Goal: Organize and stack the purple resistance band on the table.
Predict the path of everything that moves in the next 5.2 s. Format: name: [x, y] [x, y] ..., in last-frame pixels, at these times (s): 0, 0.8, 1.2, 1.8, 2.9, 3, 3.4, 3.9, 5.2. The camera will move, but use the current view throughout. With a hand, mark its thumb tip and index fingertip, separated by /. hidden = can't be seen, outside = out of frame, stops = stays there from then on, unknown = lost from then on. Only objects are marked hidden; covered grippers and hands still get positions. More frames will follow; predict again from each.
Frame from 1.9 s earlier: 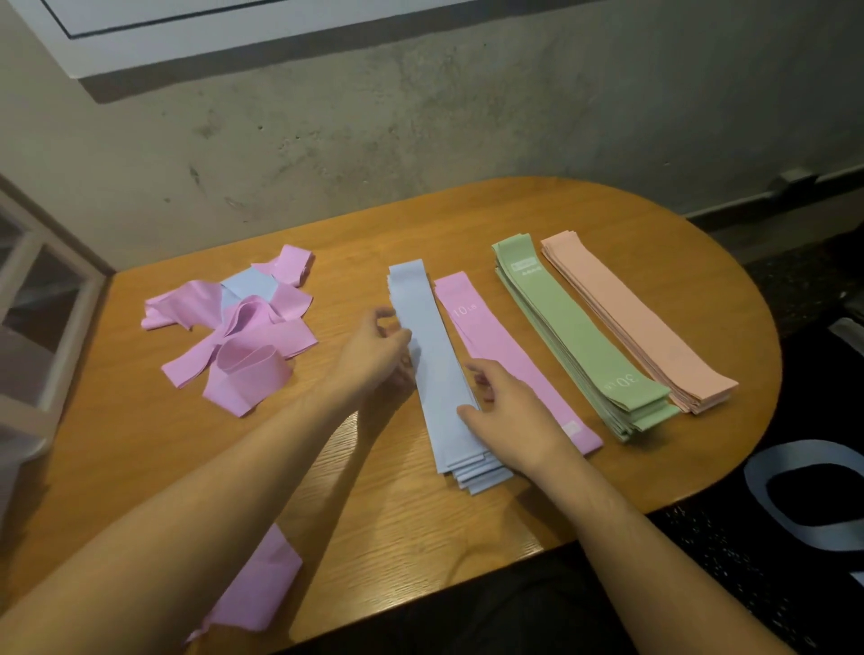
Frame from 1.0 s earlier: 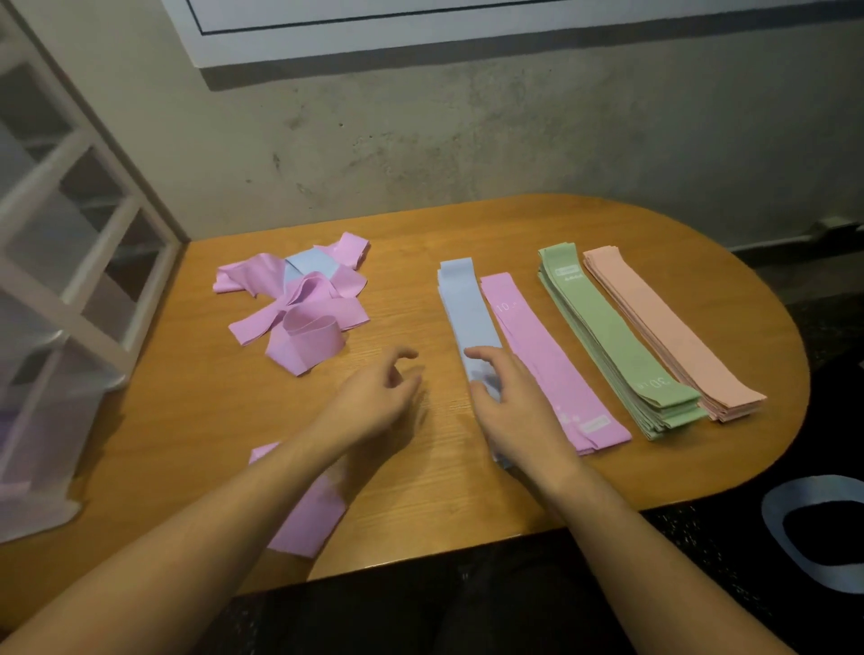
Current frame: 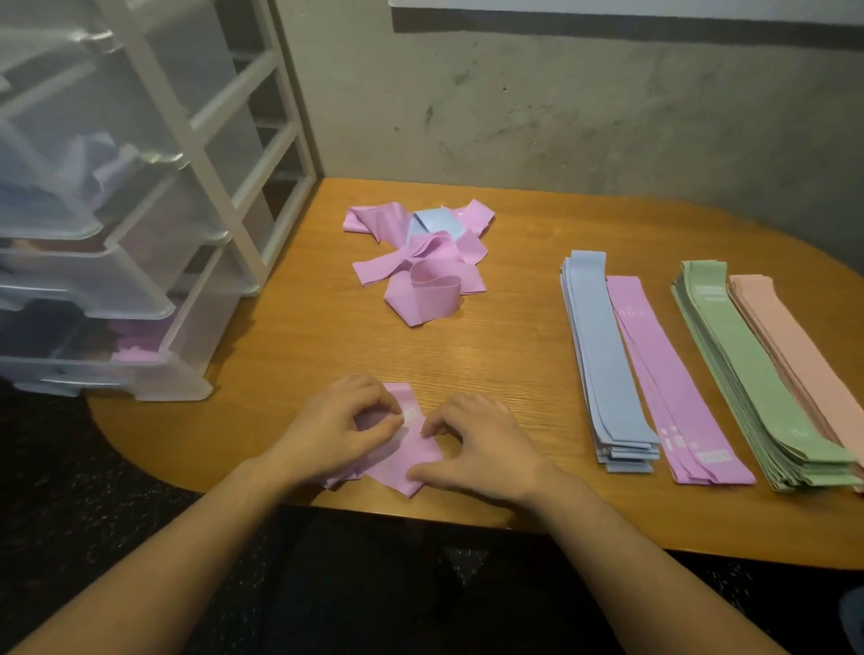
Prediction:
pink-purple resistance band: [396, 450] [414, 415] [442, 376] [475, 347] [468, 406] [469, 412] [480, 340] [522, 397] [465, 367]
left hand: [402, 422]/[402, 417] [447, 387]/[440, 394] [425, 325]/[426, 339] [406, 295]/[405, 318] [382, 346]/[380, 340] [380, 341]/[381, 334] [383, 359]/[403, 323] [490, 406]/[497, 333] [401, 319]/[410, 297]
right hand: [407, 469]/[422, 435] [452, 380]/[457, 380] [442, 402]/[453, 381] [502, 367]/[514, 373] [587, 334]/[592, 313] [584, 328]/[590, 309] [592, 333]/[585, 289] [527, 348]/[532, 302] [497, 395]/[496, 397]

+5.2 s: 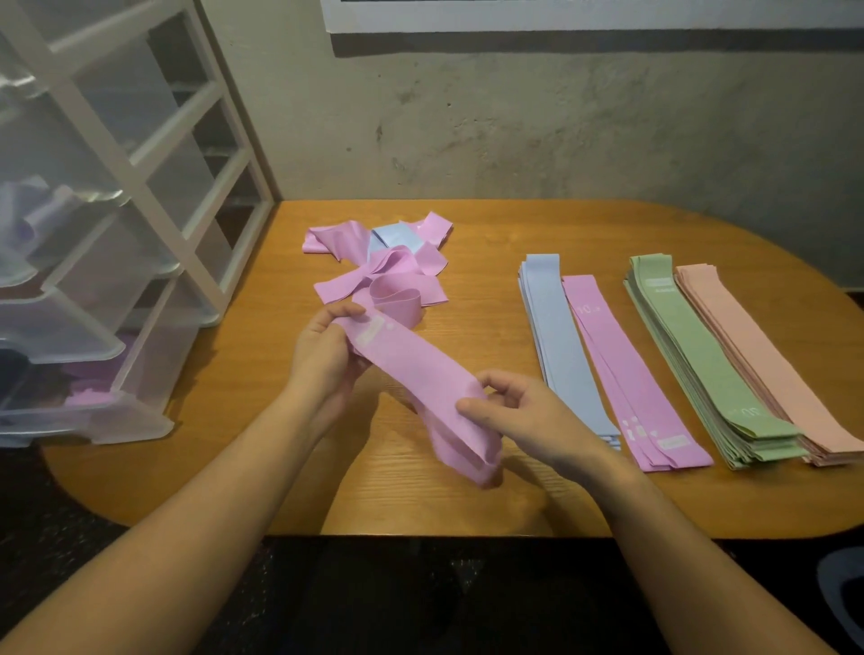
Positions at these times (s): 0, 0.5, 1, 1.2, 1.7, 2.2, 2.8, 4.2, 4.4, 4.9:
pink-purple resistance band: [425, 378] [410, 385] [406, 396] [410, 395] [406, 395] [413, 389] [419, 392] [458, 413] [479, 398] [543, 364]
left hand: [359, 337]/[364, 315] [361, 364]/[363, 347] [329, 356]/[335, 332] [331, 354]/[338, 333] [319, 361]/[322, 340] [315, 367]/[323, 342] [318, 365]/[331, 342] [442, 349]/[451, 341] [463, 338]/[480, 334] [521, 275]/[546, 266]
right hand: [455, 403]/[456, 405] [455, 452]/[435, 386] [457, 457]/[452, 414] [460, 435]/[456, 385] [473, 446]/[458, 383] [476, 440]/[473, 364] [505, 412]/[496, 365] [458, 356]/[463, 339] [475, 340]/[487, 339] [536, 290]/[534, 285]

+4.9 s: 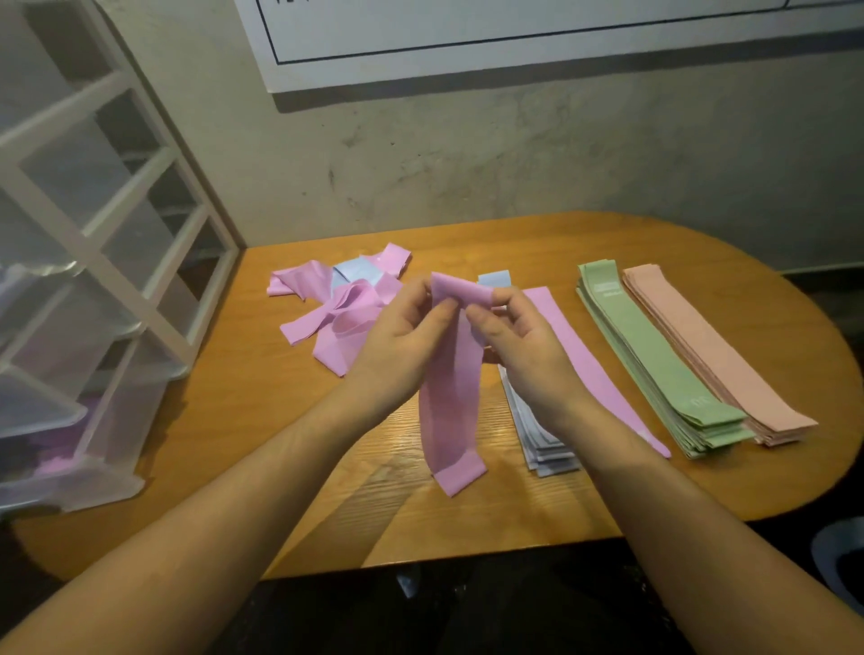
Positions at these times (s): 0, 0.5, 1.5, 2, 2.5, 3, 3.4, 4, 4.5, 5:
pink-purple resistance band: [451, 385] [492, 314] [579, 355] [576, 361] [585, 362] [554, 337] stops
pink-purple resistance band: [346, 338] hidden hidden hidden hidden hidden [353, 323] [318, 330] [318, 329] [332, 349]
left hand: [451, 300]/[470, 290] [461, 240]/[475, 244] [546, 279]/[550, 276] [549, 285]/[544, 279] [566, 280]/[557, 273] [489, 298]/[492, 287] [366, 340]/[365, 325] [348, 361]/[342, 346] [347, 364]/[343, 345] [363, 371]/[362, 374]
right hand: [464, 313]/[466, 307] [488, 339]/[488, 327] [598, 387]/[604, 355] [597, 406]/[602, 371] [610, 413]/[614, 392] [561, 380]/[563, 348] [446, 363]/[441, 344] [371, 340]/[361, 309] [365, 343]/[370, 343] [385, 337]/[392, 344]

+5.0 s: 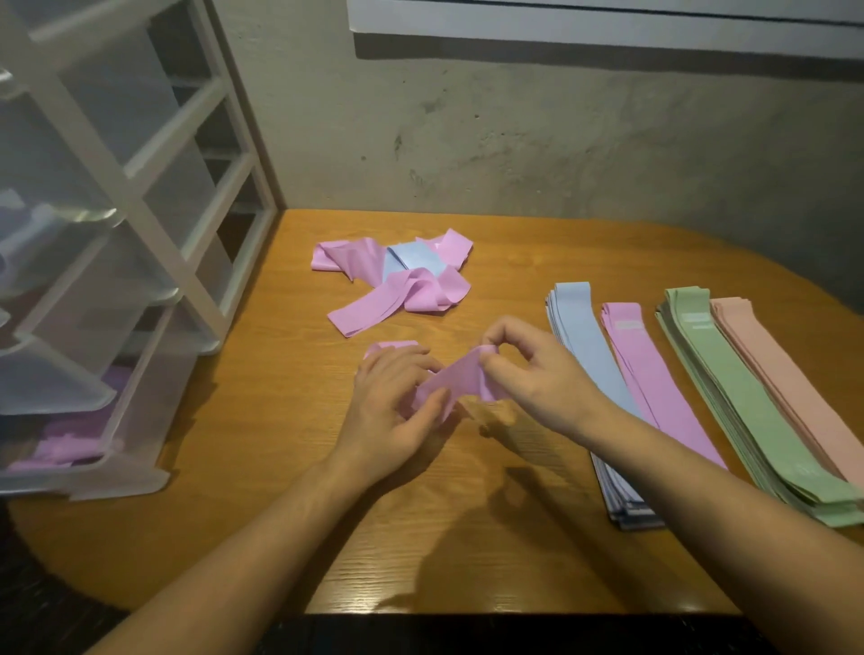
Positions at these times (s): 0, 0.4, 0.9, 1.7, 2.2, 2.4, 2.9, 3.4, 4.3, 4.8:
pink-purple resistance band: [452, 378] [490, 397] [501, 386] [559, 437] [574, 440] [569, 438] [614, 355] [661, 339] [666, 401] [656, 407]
left hand: [443, 386]/[438, 388] [451, 357]/[438, 373] [448, 341]/[448, 377] [510, 359]/[540, 352] [575, 375]/[607, 365] [571, 362]/[614, 358] [594, 266]/[625, 276] [616, 239]/[636, 228] [627, 302]/[642, 293] [649, 303]/[643, 297]
right hand: [481, 354]/[485, 363] [507, 382]/[536, 405] [565, 371]/[575, 389] [579, 370]/[562, 365] [585, 364]/[579, 351] [588, 365]/[609, 362] [582, 368]/[579, 344] [661, 368]/[650, 366] [705, 441]/[711, 393] [700, 459]/[696, 425]

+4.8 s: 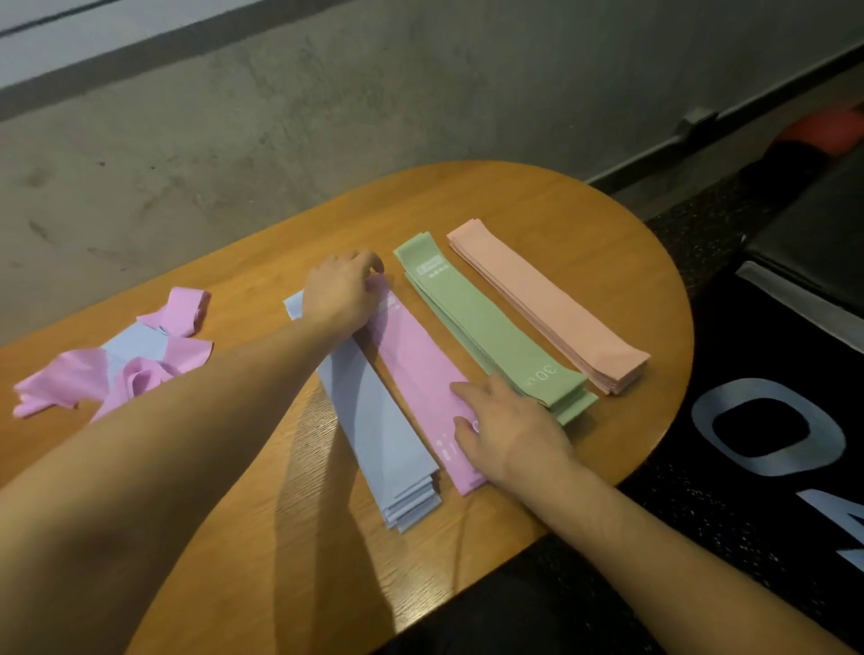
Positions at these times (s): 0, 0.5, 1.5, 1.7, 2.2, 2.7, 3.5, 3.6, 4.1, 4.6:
pink-purple resistance band: [421, 374] [391, 382] stops
pink-purple resistance band: [144, 377] [144, 377] [144, 377] [144, 377] [132, 399] [135, 409] [203, 449] [212, 454] [202, 472] [215, 471]
left hand: [380, 272]/[379, 266] [346, 297]/[347, 280] [138, 444]/[130, 429] [129, 448]/[122, 428] [122, 439]/[115, 424] [101, 446]/[64, 419] [136, 464]/[89, 430] [129, 463]/[118, 436] [96, 462]/[91, 475] [115, 457]/[105, 476]
right hand: [457, 413]/[456, 375] [451, 412]/[449, 367] [179, 416]/[163, 405] [141, 400]/[120, 388] [114, 372]/[119, 351] [123, 414]/[123, 409] [183, 443]/[187, 450] [195, 441]/[197, 447] [220, 494]/[157, 446] [124, 474]/[167, 472]

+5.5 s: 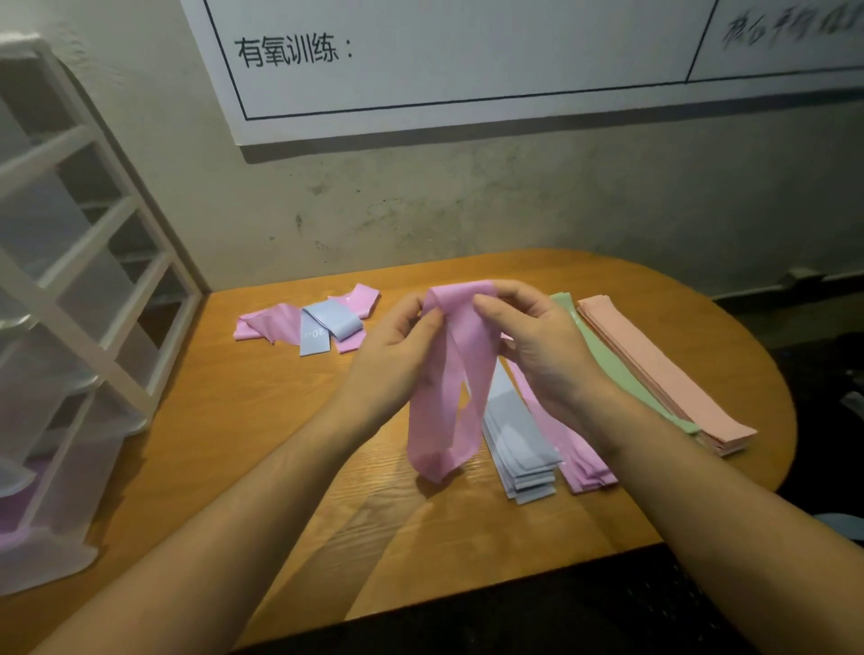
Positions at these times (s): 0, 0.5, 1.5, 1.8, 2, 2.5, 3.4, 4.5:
pink-purple resistance band: [452, 371] [500, 355] [562, 337] [548, 334] [547, 350] [545, 389] [533, 370] [533, 370]
left hand: [437, 306]/[460, 304] [495, 298]/[524, 270] [554, 262]/[567, 250] [528, 273]/[541, 253] [514, 286]/[527, 273] [512, 324]/[519, 306] [505, 315]/[518, 312] [313, 381]/[317, 365]
right hand: [474, 303]/[469, 296] [511, 270]/[507, 261] [582, 250]/[572, 268] [560, 362]/[552, 347] [577, 374]/[576, 374] [571, 418]/[574, 391] [564, 411]/[555, 383] [374, 334]/[358, 329]

